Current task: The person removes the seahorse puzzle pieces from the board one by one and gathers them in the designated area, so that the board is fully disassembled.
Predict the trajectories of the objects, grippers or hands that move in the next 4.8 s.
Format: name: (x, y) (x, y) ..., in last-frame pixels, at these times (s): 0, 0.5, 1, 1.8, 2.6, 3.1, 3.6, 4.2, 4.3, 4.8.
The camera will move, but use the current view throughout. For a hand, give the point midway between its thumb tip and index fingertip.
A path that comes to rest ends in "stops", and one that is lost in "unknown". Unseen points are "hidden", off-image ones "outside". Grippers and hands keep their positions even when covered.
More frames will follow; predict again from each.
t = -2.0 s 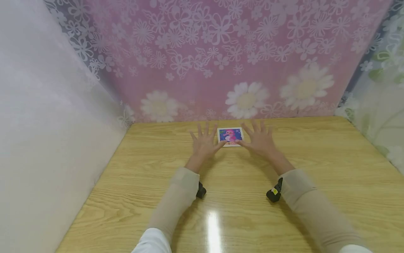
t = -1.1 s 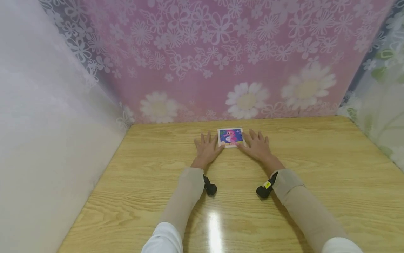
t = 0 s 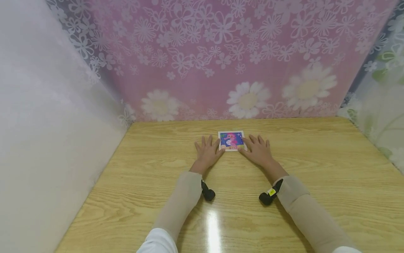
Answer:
white-framed seahorse puzzle board: (232, 141) (232, 143) (232, 146) (232, 149) (233, 152) (234, 155) (235, 156) (236, 158) (236, 159) (238, 163)
blue and green puzzle piece: (224, 136) (223, 138) (223, 140) (224, 143) (224, 146) (226, 149) (226, 150) (227, 152) (227, 153) (228, 155)
pink seahorse head puzzle piece: (231, 136) (231, 138) (231, 140) (231, 143) (232, 146) (234, 149) (234, 150) (236, 153) (236, 153) (237, 156)
right hand: (244, 143) (245, 145) (244, 147) (245, 151) (246, 154) unknown

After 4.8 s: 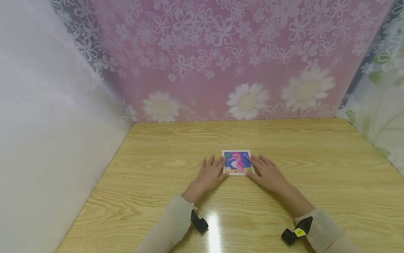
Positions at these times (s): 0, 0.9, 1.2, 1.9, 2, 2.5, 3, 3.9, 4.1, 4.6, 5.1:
white-framed seahorse puzzle board: (237, 162) (239, 166) (240, 168) (242, 172) stops
blue and green puzzle piece: (228, 155) (230, 159) (231, 161) (232, 163) stops
pink seahorse head puzzle piece: (237, 156) (238, 159) (239, 161) (241, 164) (241, 164) (239, 164) (239, 164) (239, 164) (239, 164) hidden hidden
right hand: (252, 166) (253, 170) (254, 172) (257, 176) (257, 176) (257, 177) (253, 170) (233, 163) stops

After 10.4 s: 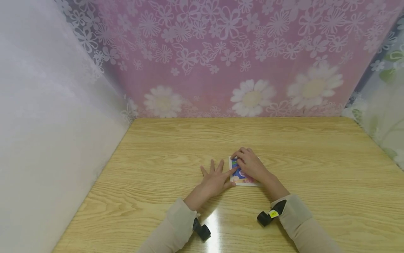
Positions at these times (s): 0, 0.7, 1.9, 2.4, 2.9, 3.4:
blue and green puzzle piece: (235, 162) (236, 162) (236, 160) (249, 153) (271, 156) (275, 159)
right hand: (238, 159) (240, 159) (240, 156) (252, 150) (273, 151) (279, 155)

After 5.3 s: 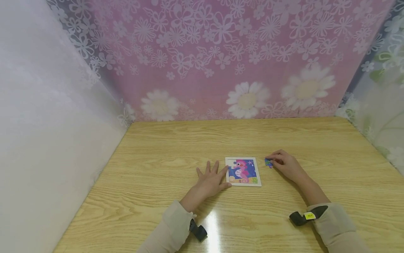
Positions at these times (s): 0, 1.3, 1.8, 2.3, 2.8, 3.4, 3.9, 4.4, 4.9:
right hand: (273, 159) (273, 158) (273, 155) (256, 157) (242, 162) stops

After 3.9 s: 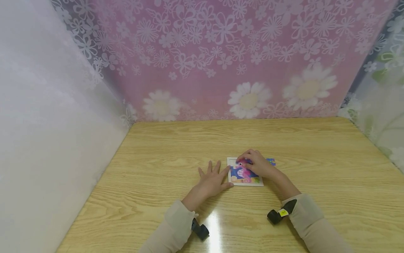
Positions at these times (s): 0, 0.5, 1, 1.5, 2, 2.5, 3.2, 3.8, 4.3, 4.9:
pink seahorse head puzzle piece: (242, 164) (243, 163) (243, 163) (243, 163) (243, 163) (243, 162) (243, 161) (254, 154) (271, 152) (289, 155)
right hand: (244, 163) (244, 162) (245, 161) (247, 161) (246, 160) (245, 159) (245, 158) (258, 151) (273, 149) (292, 152)

